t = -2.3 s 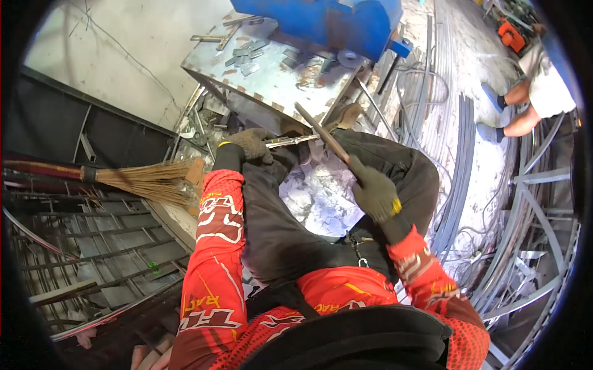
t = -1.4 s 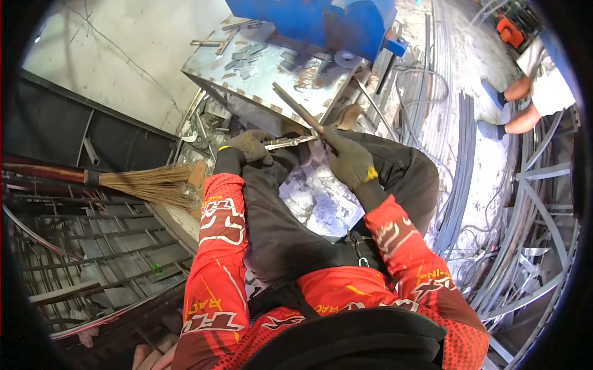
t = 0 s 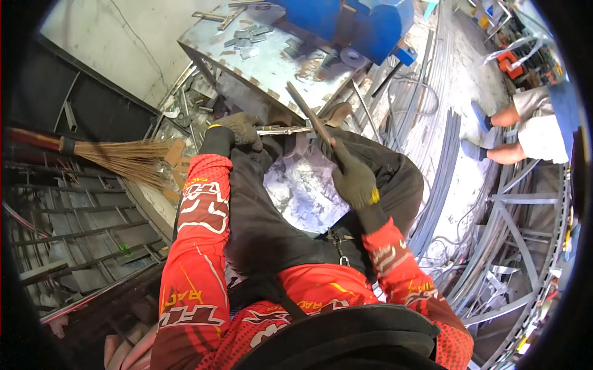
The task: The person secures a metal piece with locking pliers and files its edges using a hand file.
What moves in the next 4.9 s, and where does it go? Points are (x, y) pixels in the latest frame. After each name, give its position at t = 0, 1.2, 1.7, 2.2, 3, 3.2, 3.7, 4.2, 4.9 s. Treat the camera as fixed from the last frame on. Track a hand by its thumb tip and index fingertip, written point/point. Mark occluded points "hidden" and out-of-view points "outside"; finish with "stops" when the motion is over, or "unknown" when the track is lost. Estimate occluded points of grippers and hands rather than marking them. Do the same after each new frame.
hand file with black and yellow handle: (320, 128) (358, 118) (334, 127) (323, 134) (318, 135) (302, 110) (307, 118) (303, 113) (312, 108)
steel locking pliers: (273, 130) (294, 146) (315, 148) (310, 149) (307, 155) (303, 155) (296, 155) stops
small rectangular metal plate: (310, 129) (285, 110) (292, 115) stops
left hand: (255, 150)/(260, 129) (309, 160)/(304, 161) (335, 158)/(332, 158) (326, 167)/(317, 154) (322, 173)/(308, 156) (316, 171)/(312, 161) (306, 177)/(302, 156) (303, 175)/(300, 157) (301, 179)/(303, 158)
right hand: (338, 168)/(337, 140) (354, 160)/(365, 140) (341, 164)/(347, 142) (343, 175)/(347, 150) (340, 177)/(338, 151) (326, 143)/(322, 118) (330, 155)/(327, 133) (326, 148)/(322, 125) (336, 150)/(336, 127)

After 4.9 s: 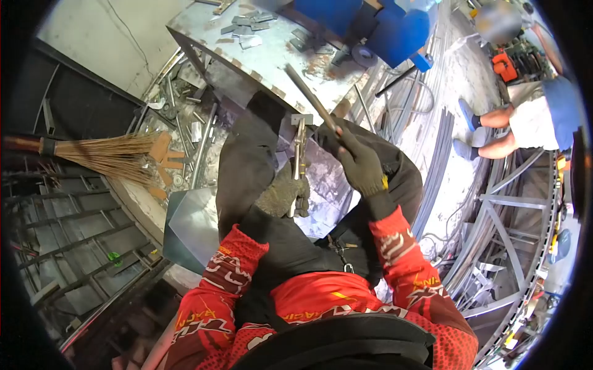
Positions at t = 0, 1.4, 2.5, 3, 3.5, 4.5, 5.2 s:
hand file with black and yellow handle: (321, 110) (313, 112) (321, 122) (342, 120) (318, 126) (328, 120) (312, 104)
left hand: (308, 189)/(308, 164) (309, 186)/(307, 163) (312, 188)/(312, 166) (312, 191)/(318, 169) (311, 189)/(316, 168) (312, 185)/(310, 164) (307, 189)/(319, 186)
right hand: (345, 158)/(346, 132) (333, 150)/(332, 125) (342, 161)/(347, 134) (345, 167)/(348, 146) (332, 168)/(335, 145) (338, 167)/(345, 140) (327, 146)/(329, 124)

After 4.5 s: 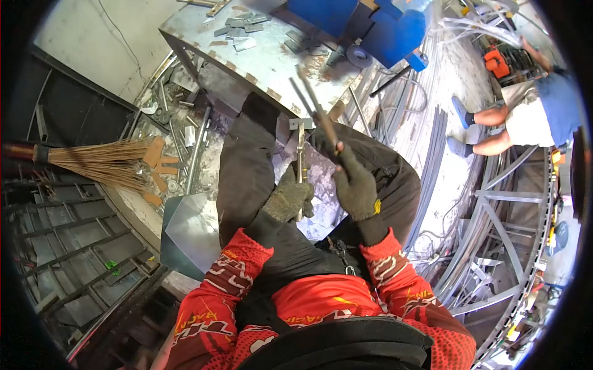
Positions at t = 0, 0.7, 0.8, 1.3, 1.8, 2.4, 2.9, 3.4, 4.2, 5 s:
hand file with black and yellow handle: (325, 122) (309, 106) (309, 104) (314, 117) (326, 95) (310, 119) (345, 137) (342, 114) (326, 124) (315, 102)
steel locking pliers: (301, 166) (300, 170) (301, 169) (305, 171) (300, 164) (298, 165) (303, 161) (316, 161) (294, 171) (296, 169)
small rectangular metal plate: (301, 123) (300, 123) (302, 124) (305, 126) (299, 119) (297, 121) (306, 116) (323, 122) (304, 127) (304, 125)
left hand: (310, 188)/(307, 167) (305, 192)/(317, 189) (305, 193)/(317, 190) (310, 197)/(322, 173) (307, 190)/(317, 169) (309, 190)/(313, 168) (318, 189)/(317, 163) (317, 182)/(321, 163) (302, 193)/(306, 173) (302, 192)/(305, 169)
right hand: (336, 169)/(342, 141) (324, 148)/(326, 126) (325, 147)/(326, 125) (329, 159)/(331, 137) (335, 138)/(336, 119) (328, 155)/(324, 138) (347, 168)/(347, 144) (348, 160)/(345, 136) (341, 173)/(345, 145) (331, 139)/(328, 110)

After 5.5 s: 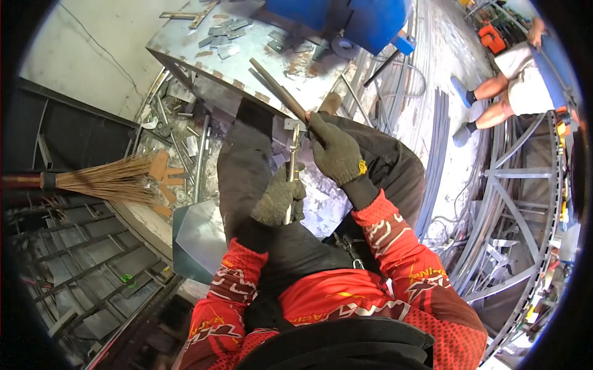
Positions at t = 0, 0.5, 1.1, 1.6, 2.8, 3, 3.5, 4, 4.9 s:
hand file with black and yellow handle: (293, 105) (341, 126) (357, 124) (335, 129) (327, 139) (301, 115) (329, 131) (314, 141) (304, 138)
steel locking pliers: (292, 168) (289, 170) (307, 170) (275, 154) (274, 150) (277, 152) (278, 152) (276, 154) (276, 156)
small rectangular metal plate: (295, 124) (297, 124) (322, 118) (311, 134) (309, 135) (310, 133) (307, 125) (296, 129) (295, 124)
left hand: (305, 190)/(301, 166) (298, 191)/(302, 171) (313, 197)/(325, 169) (267, 171)/(276, 147) (263, 167)/(272, 145) (266, 168)/(273, 149) (267, 169)/(264, 145) stops
right hand: (318, 140)/(314, 116) (351, 171)/(356, 146) (361, 170)/(368, 149) (347, 174)/(351, 153) (354, 176)/(348, 153) (329, 148)/(321, 126) (350, 176)/(348, 152) (338, 179)/(334, 155) (329, 176)/(324, 152)

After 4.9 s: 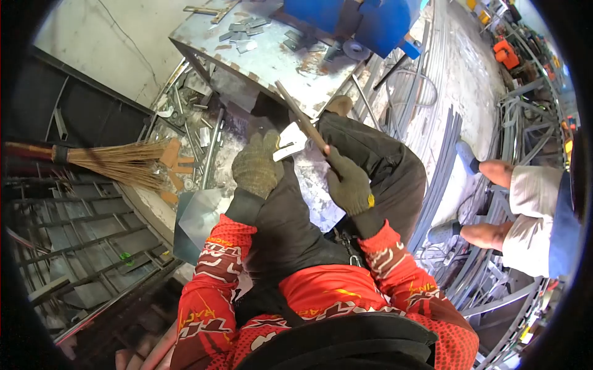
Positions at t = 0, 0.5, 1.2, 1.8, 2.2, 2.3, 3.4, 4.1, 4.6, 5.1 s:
hand file with black and yellow handle: (311, 130) (358, 125) (342, 125) (330, 128) (314, 106) (317, 112) (321, 134) (313, 105) (314, 109) (345, 143)
steel locking pliers: (284, 146) (282, 140) (291, 144) (300, 157) (305, 159) (306, 157) (305, 158) (303, 156) (302, 154) (294, 155)
small rectangular metal plate: (304, 116) (303, 113) (310, 115) (303, 116) (304, 116) (304, 116) (302, 118) (303, 117) (302, 114) (292, 111)
left hand: (275, 159)/(274, 135) (285, 156)/(273, 141) (293, 159)/(293, 140) (315, 168)/(298, 144) (318, 165)/(306, 135) (319, 166)/(309, 135) (315, 168)/(307, 141) (312, 170)/(305, 140) (317, 167)/(306, 140) (307, 162)/(295, 144)
right hand: (332, 169)/(329, 145) (361, 168)/(368, 145) (348, 171)/(353, 148) (340, 175)/(344, 150) (331, 151)/(331, 125) (333, 156)/(333, 129) (337, 182)/(337, 156) (330, 143)/(329, 118) (330, 147)/(329, 121) (349, 184)/(356, 159)

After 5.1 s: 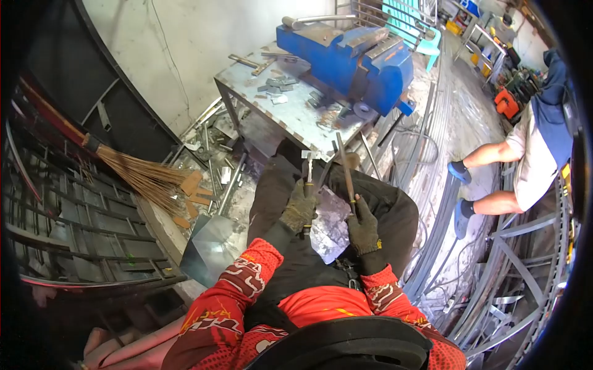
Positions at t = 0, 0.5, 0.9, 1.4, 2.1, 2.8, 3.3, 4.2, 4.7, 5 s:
hand file with black and yellow handle: (349, 182) (319, 142) (315, 128) stops
steel locking pliers: (308, 191) (293, 146) (295, 113) (300, 95) (296, 100) (292, 99) (296, 95) (381, 185) (371, 185) (369, 184)
small rectangular metal plate: (310, 154) (284, 110) (281, 83) (288, 75) (284, 81) (283, 76) hidden hidden hidden hidden
left hand: (318, 197)/(310, 182) (305, 145)/(300, 146) (298, 100)/(299, 109) (302, 110)/(301, 104) (306, 124)/(289, 101) (302, 122)/(289, 96) (300, 122)/(285, 96) (322, 109)/(324, 100) (307, 108)/(308, 105) (315, 116)/(318, 111)
right hand: (352, 215)/(358, 196) (331, 149)/(329, 139) (325, 124)/(328, 115) (305, 110)/(306, 108) (300, 110)/(303, 113) (298, 106)/(294, 107) (293, 82)/(305, 91) (371, 201)/(368, 180) (360, 201)/(358, 186) (357, 202)/(357, 186)

